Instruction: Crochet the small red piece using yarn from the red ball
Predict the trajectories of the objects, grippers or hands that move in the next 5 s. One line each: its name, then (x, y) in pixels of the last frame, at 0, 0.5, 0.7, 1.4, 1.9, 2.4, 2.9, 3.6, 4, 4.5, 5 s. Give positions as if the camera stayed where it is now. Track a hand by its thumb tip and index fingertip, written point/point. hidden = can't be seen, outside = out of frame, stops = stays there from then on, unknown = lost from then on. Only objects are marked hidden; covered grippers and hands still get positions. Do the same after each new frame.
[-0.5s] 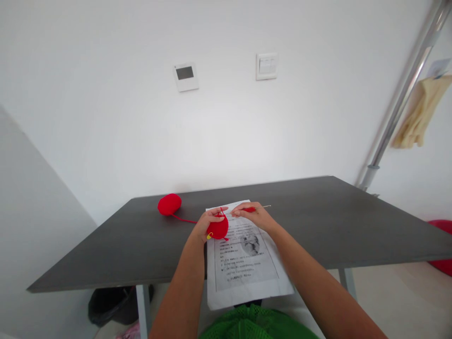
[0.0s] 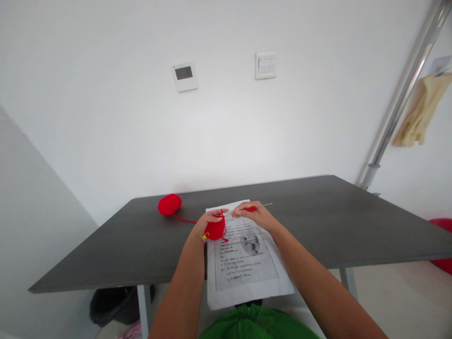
small red crochet piece with yellow stitch marker: (215, 229) (216, 229) (215, 229) (214, 229) (221, 229) (224, 226) (225, 223) stops
red-handled crochet hook: (251, 208) (251, 207) (252, 207) (252, 207) (252, 206) (246, 213) (249, 208) (251, 209) (251, 210) (247, 212) (245, 216)
left hand: (222, 220)/(227, 211) (223, 220)/(228, 212) (221, 219)/(227, 212) (221, 219)/(228, 212) (227, 220)/(227, 212) (231, 218)/(229, 205) (227, 213)/(227, 204) (227, 215)/(227, 207) (228, 215)/(227, 207) (226, 216)/(227, 207) (229, 212)/(226, 203)

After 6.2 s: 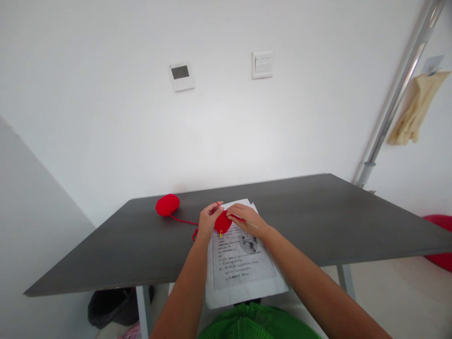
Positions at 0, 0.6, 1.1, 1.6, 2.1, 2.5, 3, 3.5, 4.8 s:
red-handled crochet hook: (239, 218) (243, 214) (249, 205) (250, 204) (245, 209) stops
right hand: (230, 217)/(226, 218) (233, 213)/(229, 214) (236, 207)/(235, 209) (236, 207)/(235, 207) (232, 212)/(228, 211) stops

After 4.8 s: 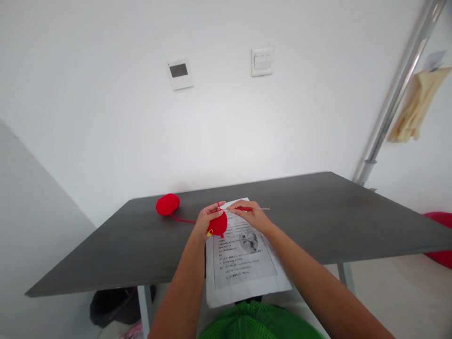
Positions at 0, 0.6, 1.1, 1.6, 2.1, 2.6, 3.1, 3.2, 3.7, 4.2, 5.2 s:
small red crochet piece with yellow stitch marker: (218, 224) (215, 224) (213, 226) (213, 227) (214, 227) (220, 224) (223, 223) (224, 222) (224, 222) (224, 225) (227, 225)
left hand: (224, 212)/(224, 202) (222, 214)/(226, 207) (220, 216)/(225, 209) (220, 217)/(225, 210) (221, 217)/(225, 212) (227, 215)/(226, 209) (228, 214)/(227, 206) (227, 212)/(226, 206) (225, 212)/(226, 209) stops

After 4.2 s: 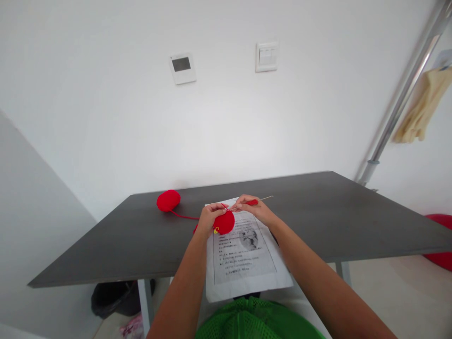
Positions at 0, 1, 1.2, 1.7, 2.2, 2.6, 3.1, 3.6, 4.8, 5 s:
red-handled crochet hook: (251, 202) (243, 210) (243, 211) (243, 212) (244, 211) (244, 213) (243, 210) (249, 204) (254, 200) (254, 200)
right hand: (238, 205)/(237, 208) (233, 211)/(232, 214) (233, 211)/(232, 214) (231, 213)/(227, 213) (232, 210)/(228, 210) (232, 210)/(228, 211) (232, 210)/(228, 211) (237, 205)/(234, 208) (240, 204)/(240, 206) (239, 203)/(239, 206)

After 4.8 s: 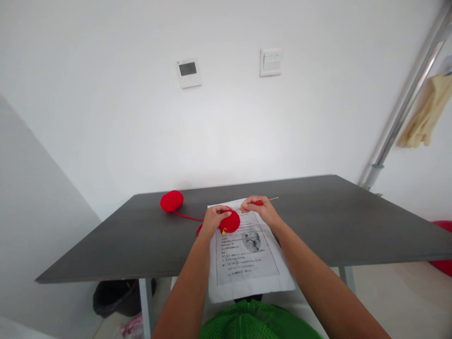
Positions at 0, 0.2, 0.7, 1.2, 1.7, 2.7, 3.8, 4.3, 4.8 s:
red-handled crochet hook: (258, 202) (258, 202) (251, 208) (251, 208) (250, 209) (247, 211) (252, 205) stops
left hand: (233, 214)/(232, 211) (232, 214)/(231, 211) (233, 214)/(231, 211) (230, 209)/(231, 210) (229, 208)/(228, 209) (227, 205)/(227, 204) (230, 208)/(228, 209) (229, 206)/(230, 202) (231, 211)/(230, 200)
right hand: (243, 206)/(244, 208) (242, 205)/(242, 208) (238, 209)/(234, 210) (238, 208)/(234, 210) (238, 208)/(234, 211) (236, 210)/(232, 213) (238, 206)/(235, 208) stops

